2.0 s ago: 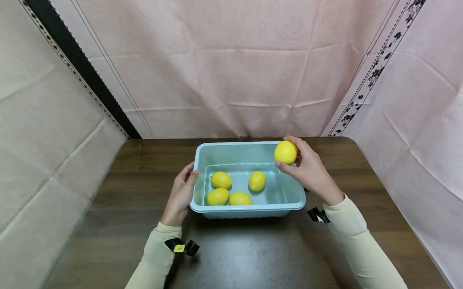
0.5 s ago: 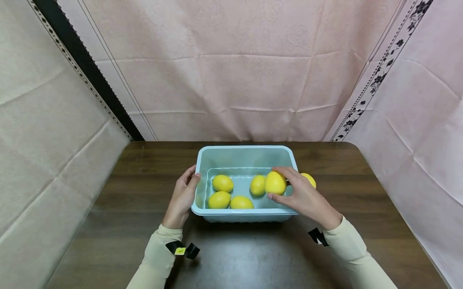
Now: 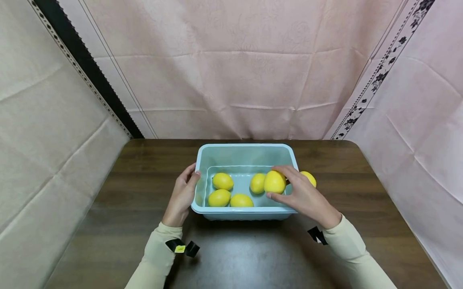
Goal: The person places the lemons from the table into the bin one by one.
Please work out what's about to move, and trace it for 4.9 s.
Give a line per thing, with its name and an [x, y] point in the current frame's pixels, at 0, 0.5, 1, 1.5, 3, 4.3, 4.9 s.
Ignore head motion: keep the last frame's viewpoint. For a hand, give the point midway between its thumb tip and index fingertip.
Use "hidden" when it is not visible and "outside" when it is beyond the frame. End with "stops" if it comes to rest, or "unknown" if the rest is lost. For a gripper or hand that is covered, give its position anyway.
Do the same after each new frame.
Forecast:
yellow lemon: [274, 182] [271, 199] stops
right hand: [267, 183] [269, 181] [278, 174] [293, 161] [298, 178] [300, 181] [302, 171]

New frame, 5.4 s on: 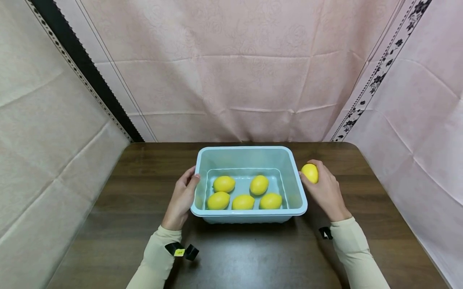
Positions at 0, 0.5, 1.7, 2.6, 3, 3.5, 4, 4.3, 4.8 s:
yellow lemon: [310, 173] [312, 171] [304, 160] [290, 154] [283, 158] [271, 165] [261, 166] [258, 170] [255, 169]
right hand: [304, 168] [304, 166] [294, 156] [284, 154] [277, 159] [264, 166] [256, 168] [252, 171] [249, 171]

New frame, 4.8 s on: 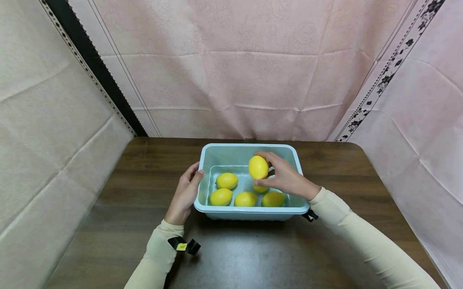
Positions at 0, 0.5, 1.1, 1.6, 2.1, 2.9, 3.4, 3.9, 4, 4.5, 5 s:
light blue plastic bin: [251, 181] [251, 181] [251, 181] [251, 181] [251, 181] [251, 181] [251, 183] [247, 179] [246, 178] [244, 173] [244, 167]
yellow lemon: [273, 199] [273, 199] [273, 199] [273, 199] [273, 199] [273, 199] [274, 202] [272, 198] [271, 197] [269, 191] [267, 183]
yellow lemon: [258, 167] [247, 178] [243, 192] [243, 192] [243, 192] [243, 192] [243, 193] [241, 189] [240, 188] [238, 184] [237, 177]
left hand: [200, 166] [200, 166] [200, 167] [200, 168] [200, 168] [199, 167] [200, 167] [197, 162] [197, 161] [195, 156] [195, 151]
right hand: [253, 169] [254, 163] [258, 159] [263, 155] [269, 153] [296, 158] [297, 170] [293, 167] [293, 166] [289, 160] [287, 156]

